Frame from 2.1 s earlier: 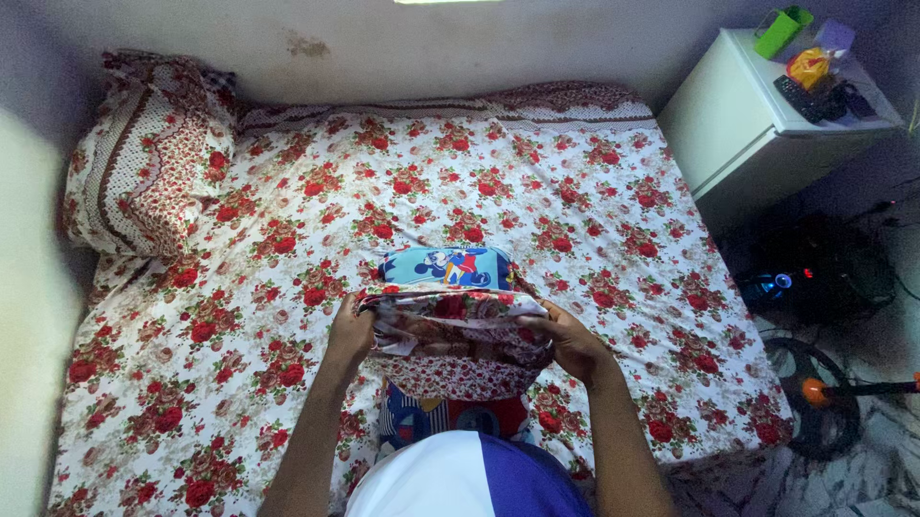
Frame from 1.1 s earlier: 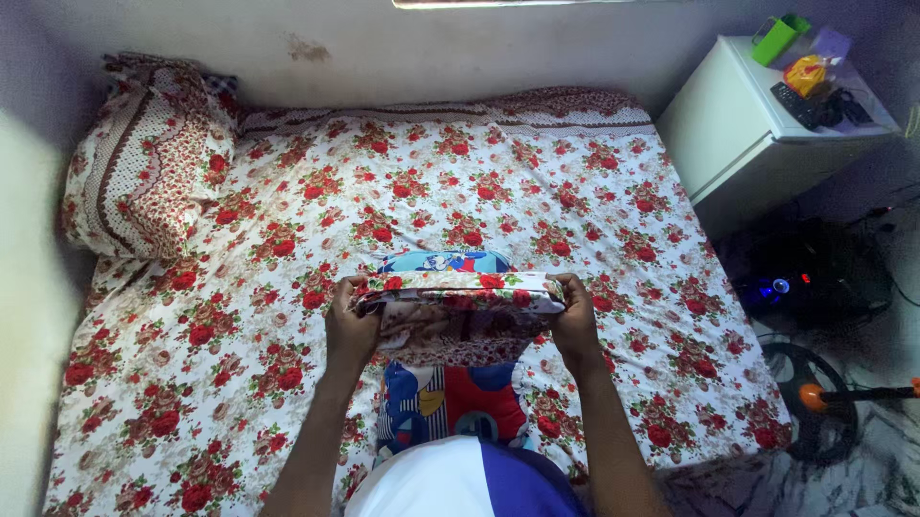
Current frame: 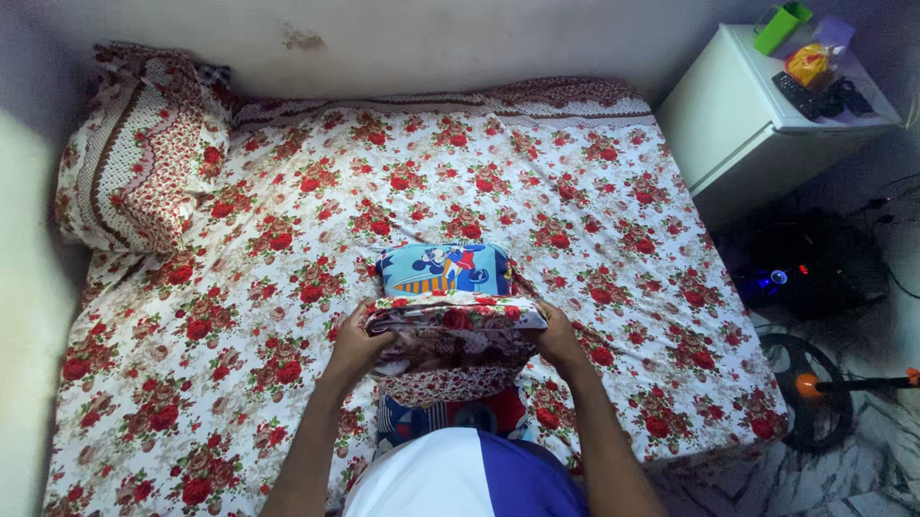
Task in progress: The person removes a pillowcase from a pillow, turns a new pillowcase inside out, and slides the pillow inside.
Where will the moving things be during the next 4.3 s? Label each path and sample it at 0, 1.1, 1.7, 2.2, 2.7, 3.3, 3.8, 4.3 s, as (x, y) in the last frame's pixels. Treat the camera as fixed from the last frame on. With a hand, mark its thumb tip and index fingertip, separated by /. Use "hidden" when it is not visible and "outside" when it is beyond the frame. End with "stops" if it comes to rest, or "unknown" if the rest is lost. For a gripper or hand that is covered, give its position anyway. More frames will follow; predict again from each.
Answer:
red floral pillowcase: (453, 342) (454, 338) (462, 325) (460, 309) (454, 351) (455, 348) (459, 358) (455, 337)
left hand: (393, 334)/(382, 303) (393, 326)/(374, 301) (393, 328)/(392, 310) (392, 304)/(378, 297) (391, 369)/(386, 347) (388, 342)/(388, 331) (403, 339)/(396, 324) (377, 331)/(370, 322)
right hand: (520, 318)/(516, 312) (517, 323)/(509, 308) (534, 304)/(535, 291) (539, 290)/(550, 291) (521, 358)/(528, 340) (525, 336)/(526, 330) (529, 331)/(524, 317) (538, 325)/(546, 312)

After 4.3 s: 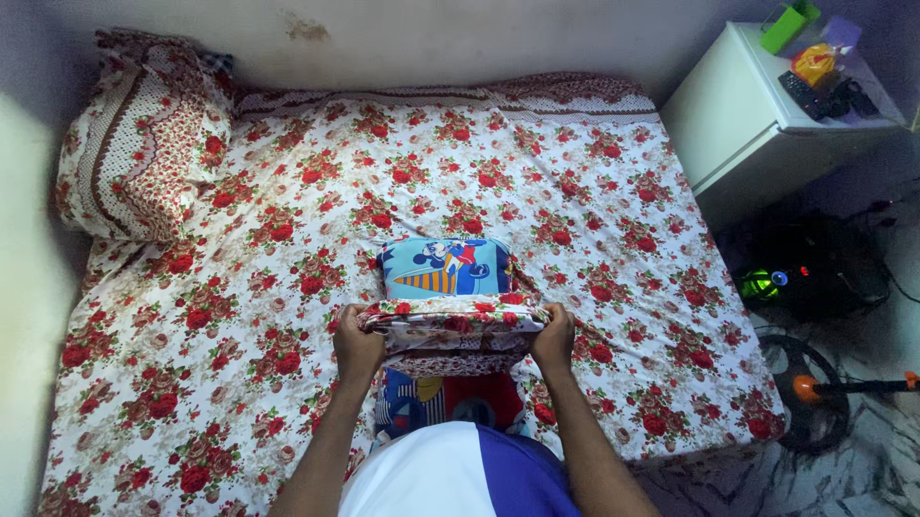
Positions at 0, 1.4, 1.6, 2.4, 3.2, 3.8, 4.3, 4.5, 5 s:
red floral pillowcase: (454, 332) (423, 330) (376, 358) outside outside (240, 494) (354, 354) (394, 329) (429, 317)
left hand: (377, 324)/(370, 315) (330, 341)/(324, 327) (281, 392)/(266, 379) outside outside outside (268, 387)/(257, 366) (306, 342)/(299, 315) (344, 322)/(333, 306)
right hand: (538, 322)/(546, 309) (505, 300)/(513, 293) (455, 308)/(454, 302) (251, 424)/(248, 414) (224, 468)/(214, 456) (297, 395)/(294, 384) (424, 297)/(417, 296) (467, 280)/(463, 277) (508, 284)/(513, 279)

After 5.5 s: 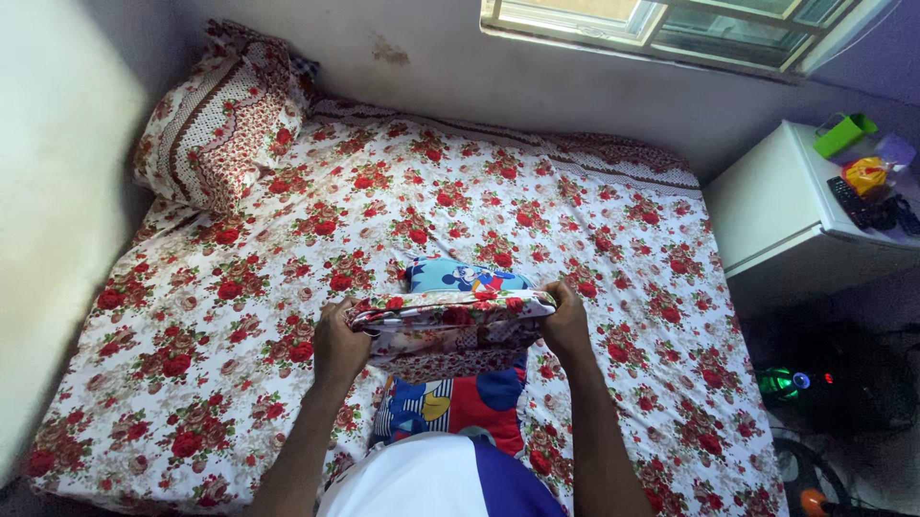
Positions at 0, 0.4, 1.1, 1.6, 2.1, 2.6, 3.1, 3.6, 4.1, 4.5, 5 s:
red floral pillowcase: (450, 329) (455, 335) (515, 271) (547, 203) (540, 187) (520, 226) (519, 236) (503, 237) (519, 244) (526, 234) (539, 224)
blue Mickey Mouse pillow: (456, 388) (456, 388) (456, 388) (456, 388) (456, 388) (456, 388) (456, 388) (456, 388) (499, 308) (491, 314) (514, 291)
left hand: (360, 324)/(355, 300) (375, 310)/(363, 293) (447, 239)/(441, 235) (485, 193)/(477, 200) (482, 199)/(481, 191) (463, 228)/(460, 226) (455, 241)/(447, 229) (446, 239)/(442, 242) (469, 228)/(468, 220) (483, 225)/(483, 207) (494, 238)/(493, 221)
right hand: (532, 298)/(537, 294) (527, 328)/(533, 318) (581, 262)/(594, 255) (610, 197)/(616, 191) (597, 207)/(594, 205) (568, 250)/(569, 241) (559, 271)/(560, 252) (548, 273)/(554, 265) (515, 255)/(519, 251) (482, 257)/(507, 245) (518, 245)/(533, 220)

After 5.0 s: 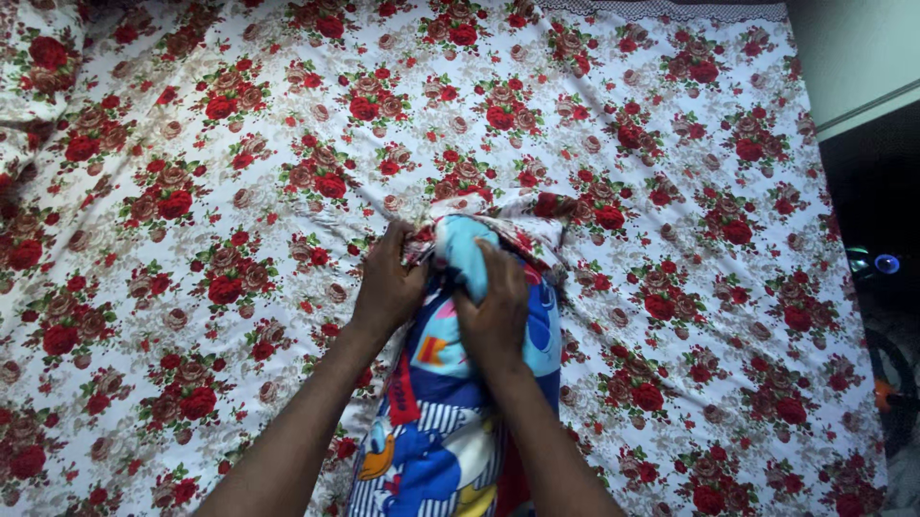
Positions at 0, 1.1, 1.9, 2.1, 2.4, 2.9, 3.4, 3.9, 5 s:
red floral pillowcase: (500, 227) (464, 255) (465, 261) (449, 262) (430, 278) (495, 215) (308, 248) (292, 264) (300, 288)
blue Mickey Mouse pillow: (457, 388) (438, 396) (436, 392) (421, 398) (402, 413) (462, 407) (464, 360) (433, 380) (423, 406)
left hand: (420, 267)/(413, 237) (404, 333)/(396, 300) (461, 312)/(469, 275) (496, 307)/(518, 263) (509, 328)/(509, 326) (514, 337)/(529, 287) (327, 311)/(313, 282) (271, 335)/(241, 296) (394, 295)/(381, 255)
right hand: (461, 285)/(484, 238) (444, 276)/(449, 251) (522, 331)/(528, 319) (495, 350)/(499, 322) (449, 353)/(450, 326) (481, 326)/(494, 301) (360, 370)/(367, 317) (343, 381)/(341, 321) (387, 353)/(410, 305)

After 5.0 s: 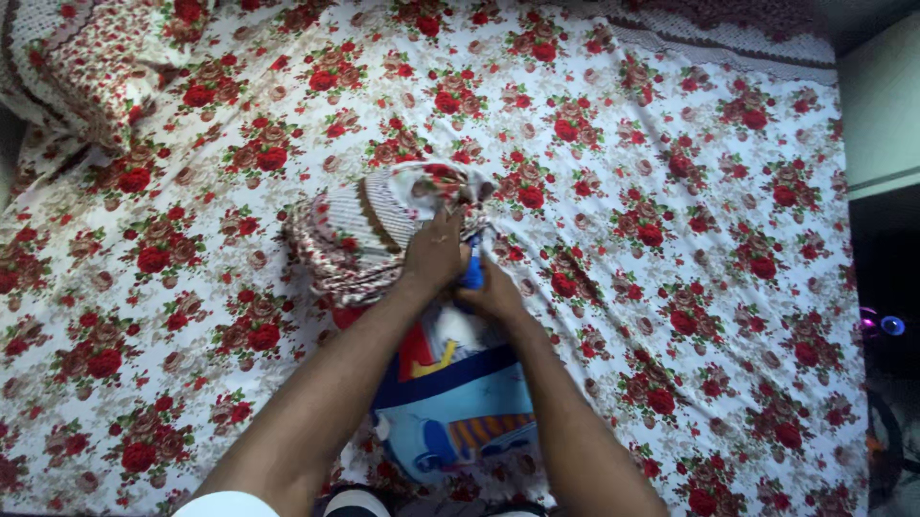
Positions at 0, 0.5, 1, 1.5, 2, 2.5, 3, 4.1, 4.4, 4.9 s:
red floral pillowcase: (382, 227) (439, 229) (519, 181) (513, 191) (520, 192) (544, 155) (543, 156) (482, 182) (483, 182) (473, 177)
blue Mickey Mouse pillow: (448, 366) (449, 372) (496, 308) (510, 304) (536, 312) (532, 294) (527, 292) (463, 303) (459, 302) (440, 307)
left hand: (462, 247)/(456, 210) (513, 321)/(498, 297) (427, 249)/(434, 219) (457, 266)/(444, 234) (493, 272)/(488, 254) (500, 232)/(501, 200) (478, 255)/(477, 238) (429, 267)/(421, 238) (414, 274)/(421, 242) (490, 234)/(506, 208)
right hand: (449, 295)/(468, 262) (474, 304)/(476, 281) (565, 238)/(559, 226) (508, 288)/(530, 262) (490, 273)/(520, 256) (557, 245)/(591, 225) (570, 237)/(583, 229) (460, 272)/(466, 255) (516, 281)/(563, 274) (490, 284)/(496, 266)

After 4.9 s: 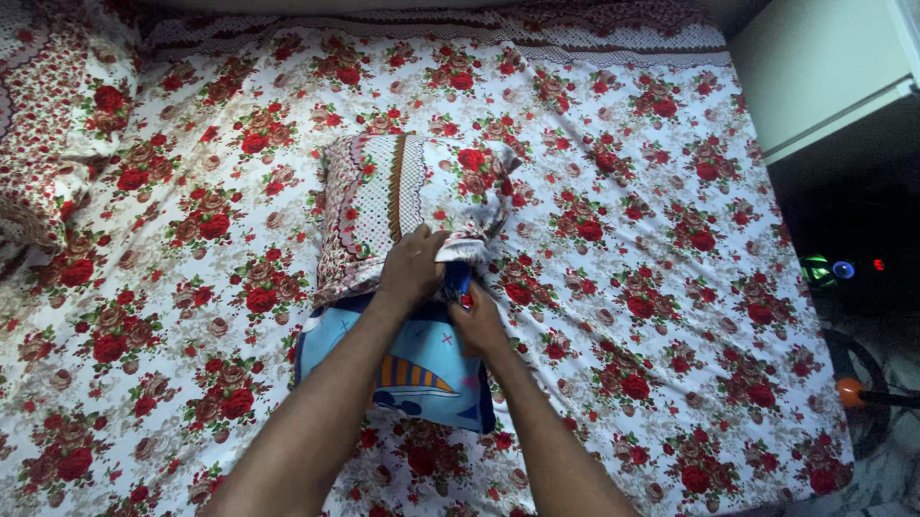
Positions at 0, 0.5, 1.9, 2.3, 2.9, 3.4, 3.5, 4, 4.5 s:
red floral pillowcase: (410, 208) (406, 223) (439, 451) (447, 435) (456, 462) (438, 457) (441, 461) (452, 326) (467, 272)
blue Mickey Mouse pillow: (410, 337) (425, 369) (345, 427) (343, 470) (360, 475) (359, 436) (365, 429) (363, 440) (380, 370)
left hand: (438, 258)/(447, 230) (464, 327)/(467, 285) (323, 401)/(336, 307) (362, 365)/(319, 305) (409, 448)/(388, 340) (416, 390)/(397, 348) (410, 375)/(391, 343) (423, 347)/(406, 277) (305, 375)/(316, 358)
right hand: (453, 305)/(457, 286) (463, 276)/(458, 279) (446, 359)/(455, 334) (469, 342)/(476, 333) (494, 318)/(518, 305) (443, 373)/(447, 346) (430, 398)/(436, 362) (406, 430)/(453, 361) (428, 396)/(478, 329)

